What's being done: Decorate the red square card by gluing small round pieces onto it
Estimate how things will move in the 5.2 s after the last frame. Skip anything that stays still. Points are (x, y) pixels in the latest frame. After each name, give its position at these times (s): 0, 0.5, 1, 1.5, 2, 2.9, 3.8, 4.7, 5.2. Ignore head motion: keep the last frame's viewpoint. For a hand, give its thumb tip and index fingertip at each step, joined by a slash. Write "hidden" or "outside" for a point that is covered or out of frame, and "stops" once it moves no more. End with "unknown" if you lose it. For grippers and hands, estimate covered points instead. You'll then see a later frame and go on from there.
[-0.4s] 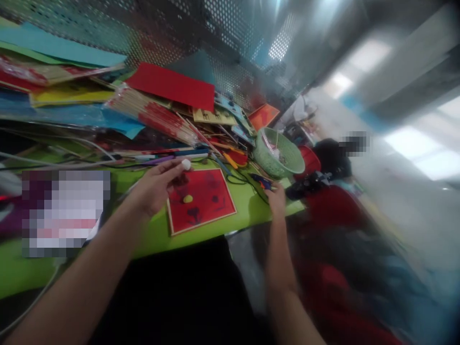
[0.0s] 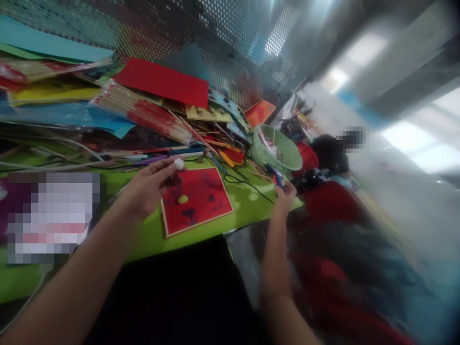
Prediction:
blue hot glue gun: (277, 177) (272, 169) (241, 165) (222, 170) (220, 171) stops
left hand: (178, 165)/(181, 159) (182, 166)/(181, 160) (185, 168)/(185, 163) stops
right hand: (276, 186)/(284, 182) (273, 177)/(269, 177) (248, 175)/(238, 172) (228, 179)/(223, 185) (225, 181)/(220, 188) (221, 181)/(219, 189) stops

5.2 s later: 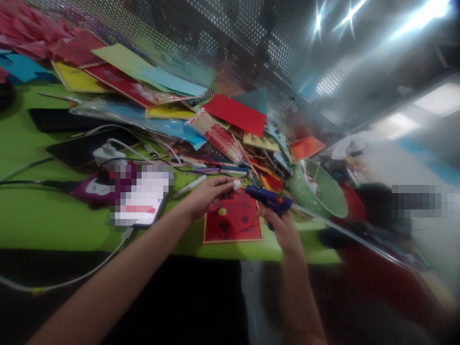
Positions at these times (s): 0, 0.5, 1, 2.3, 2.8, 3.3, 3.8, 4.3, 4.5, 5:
small white round piece: (237, 184) (237, 184) (237, 184) (253, 204) (251, 206) stops
small yellow round piece: (223, 211) (223, 211) (223, 211) hidden hidden hidden hidden hidden hidden (233, 213)
blue hot glue gun: (270, 200) (272, 200) (273, 200) (302, 223) stops
left hand: (238, 185)/(240, 183) (237, 185)/(239, 183) (238, 185)/(239, 183) (255, 204)/(251, 204) (251, 206)/(248, 206) (251, 207)/(247, 207) (253, 203)/(249, 204) (250, 205)/(248, 208) (250, 206)/(248, 209) (233, 210)/(230, 208)
right hand: (264, 209)/(260, 215) (265, 207)/(261, 214) (267, 208)/(261, 215) (307, 230)/(289, 234) stops

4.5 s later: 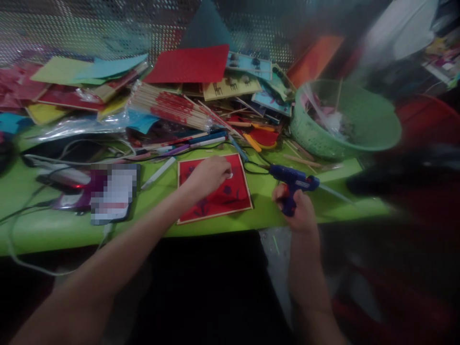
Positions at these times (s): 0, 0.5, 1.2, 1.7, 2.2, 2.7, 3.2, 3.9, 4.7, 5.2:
small yellow round piece: hidden (193, 190) (179, 175) (167, 175) (162, 177) stops
blue hot glue gun: (293, 181) (290, 182) (265, 180) (221, 178) stops
left hand: (229, 175)/(228, 179) (197, 186)/(198, 185) (183, 177)/(189, 171) (172, 178)/(181, 172) (169, 179)/(179, 173) (167, 179)/(179, 174) (167, 179)/(180, 174) (164, 178)/(177, 174) (162, 179)/(178, 173) (165, 178)/(178, 174)
right hand: (297, 190)/(278, 197) (295, 191)/(278, 197) (262, 193)/(255, 195) (213, 192)/(218, 197) (211, 192)/(219, 199) stops

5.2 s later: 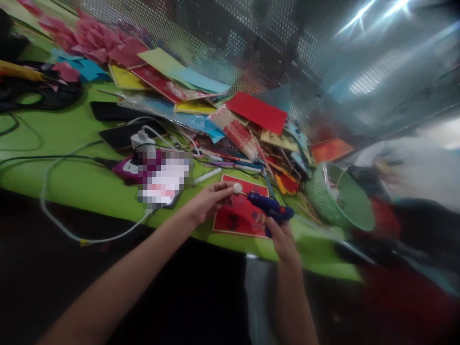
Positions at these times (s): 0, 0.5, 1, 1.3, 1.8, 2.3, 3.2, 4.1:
small yellow round piece: (237, 188) (239, 192) (235, 203) stops
blue hot glue gun: (271, 207) (297, 213) (314, 225) (315, 224) (315, 225) (315, 225) (327, 228) (308, 225)
left hand: (237, 189)/(236, 187) (240, 196)/(239, 190) (235, 203)/(236, 203) (235, 204)/(235, 205) (237, 204)/(236, 203) (238, 204)/(235, 203) (217, 204)/(220, 195) (212, 210)/(217, 201)
right hand: (266, 216)/(261, 223) (298, 223)/(284, 228) (314, 231)/(297, 234) (317, 232)/(298, 234) (316, 232)/(298, 234) (316, 232)/(298, 235) (332, 236)/(312, 229) (312, 219)/(304, 228)

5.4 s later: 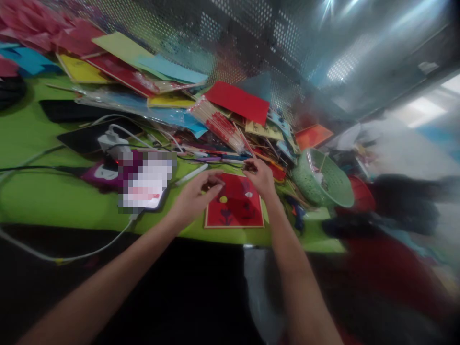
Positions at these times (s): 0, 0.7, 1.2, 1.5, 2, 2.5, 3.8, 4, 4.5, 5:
left hand: (222, 186)/(223, 173) (248, 165)/(248, 160) (241, 173)/(248, 169) (241, 173)/(249, 168) (242, 173)/(248, 167) (243, 172)/(248, 166) (241, 172)/(248, 166) (245, 171)/(248, 166) (242, 171)/(245, 166) (248, 174)/(248, 170)
right hand: (245, 171)/(243, 164) (252, 164)/(251, 164) (247, 169)/(246, 178) (248, 169)/(247, 179) (249, 169)/(250, 179) (250, 167)/(251, 178) (249, 169)/(250, 178) (254, 167)/(255, 177) (247, 167)/(249, 169) (253, 162)/(252, 176)

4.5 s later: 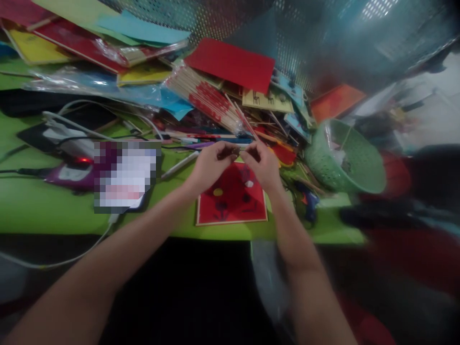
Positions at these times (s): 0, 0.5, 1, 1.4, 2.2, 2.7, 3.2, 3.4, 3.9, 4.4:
right hand: (241, 152)/(245, 154) (247, 146)/(249, 163) (247, 152)/(250, 163) (244, 151)/(248, 163) (243, 154)/(247, 163) (238, 154)/(242, 149) (237, 158)/(239, 158) stops

